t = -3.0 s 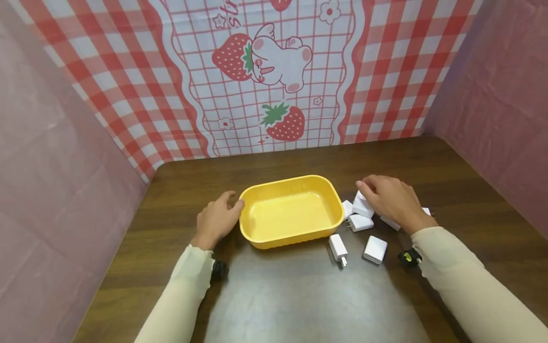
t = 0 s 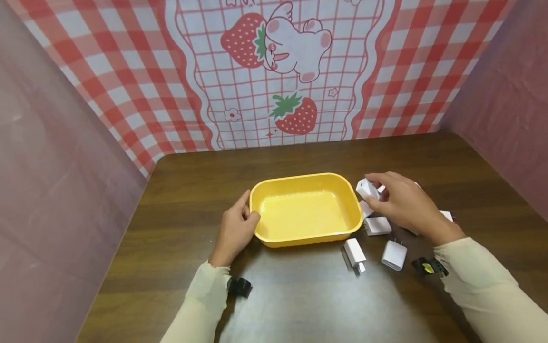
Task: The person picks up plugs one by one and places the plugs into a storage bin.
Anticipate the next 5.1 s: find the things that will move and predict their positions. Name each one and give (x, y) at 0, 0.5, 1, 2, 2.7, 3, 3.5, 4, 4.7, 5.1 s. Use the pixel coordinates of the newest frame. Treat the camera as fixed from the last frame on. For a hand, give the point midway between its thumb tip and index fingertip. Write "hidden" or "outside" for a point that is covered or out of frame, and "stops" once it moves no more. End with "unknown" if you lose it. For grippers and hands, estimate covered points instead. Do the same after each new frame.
white plug: (367, 190) (330, 195) (298, 217) (286, 223) stops
right hand: (370, 190) (330, 196) (299, 217) (292, 217) (324, 199) (342, 198) (366, 197) (384, 200) (410, 198) (418, 204)

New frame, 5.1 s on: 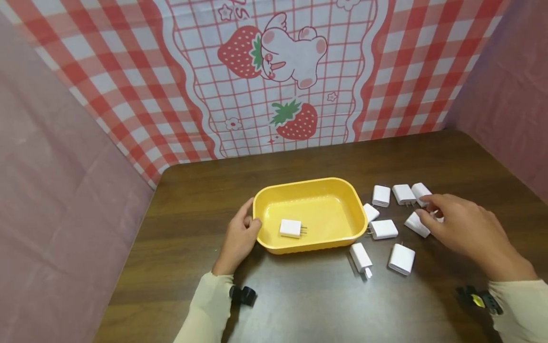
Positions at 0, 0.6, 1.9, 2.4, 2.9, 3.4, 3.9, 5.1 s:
white plug: (417, 224) (418, 223) (417, 224) (416, 219) (412, 214) (390, 201) (356, 196) (303, 199)
right hand: (422, 208) (416, 221) (416, 222) (416, 214) (409, 210) (390, 197) (357, 193) (304, 201)

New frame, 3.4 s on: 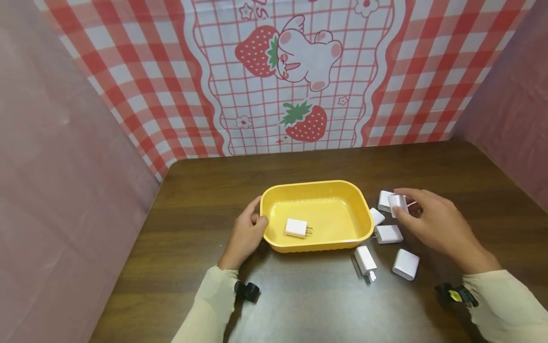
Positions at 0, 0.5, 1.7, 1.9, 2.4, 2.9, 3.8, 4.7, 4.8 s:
white plug: (398, 205) (366, 198) (312, 199) (308, 199) (296, 203) (287, 200) (282, 208) (287, 209) (287, 209)
right hand: (397, 202) (365, 196) (312, 201) (308, 201) (294, 205) (286, 200) (284, 209) (315, 191) (326, 190)

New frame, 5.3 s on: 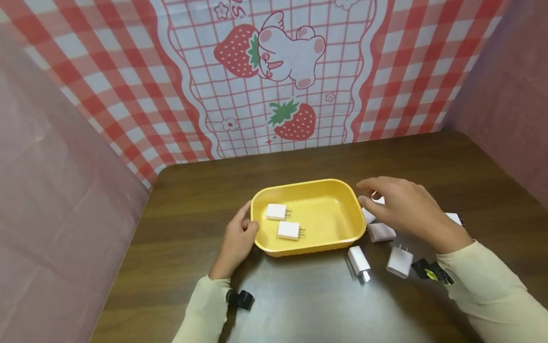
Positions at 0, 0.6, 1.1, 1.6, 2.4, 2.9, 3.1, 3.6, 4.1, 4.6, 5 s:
white plug: (454, 219) (447, 219) (441, 219) (443, 220) (443, 222) (444, 223) (444, 221) (441, 212) (429, 208) (404, 203) (371, 201)
right hand: (362, 195) (424, 201) (435, 209) (440, 216) (444, 222) (444, 220) (444, 217) (441, 209) (431, 204) (407, 200) (376, 196)

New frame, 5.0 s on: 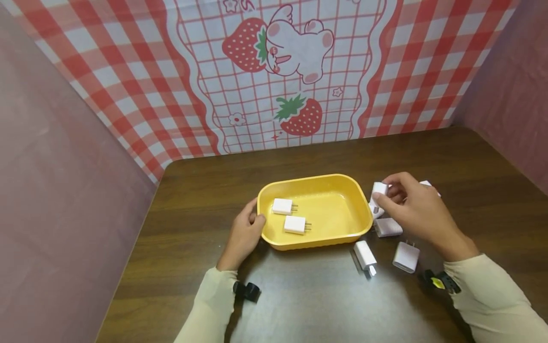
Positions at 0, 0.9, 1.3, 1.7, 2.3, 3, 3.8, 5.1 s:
white plug: (378, 196) (333, 197) (316, 209) (294, 219) (281, 226) (277, 232) stops
right hand: (383, 192) (334, 196) (315, 211) (295, 221) (279, 229) (280, 229) (305, 209) (372, 188)

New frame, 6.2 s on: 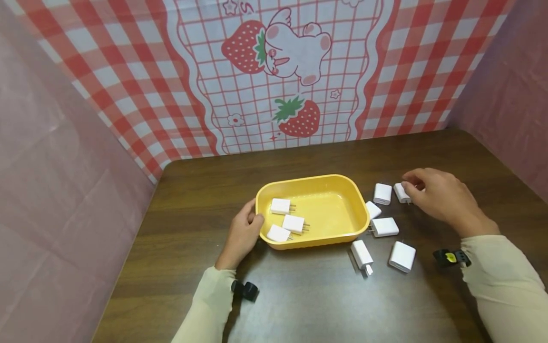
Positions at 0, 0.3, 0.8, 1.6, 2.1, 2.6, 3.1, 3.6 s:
white plug: (420, 192) (420, 192) (421, 189) (421, 191) (422, 191) (418, 184) (404, 185) (394, 188)
right hand: (406, 184) (409, 183) (415, 188) (421, 191) (423, 190) (418, 182) (407, 181) (398, 185)

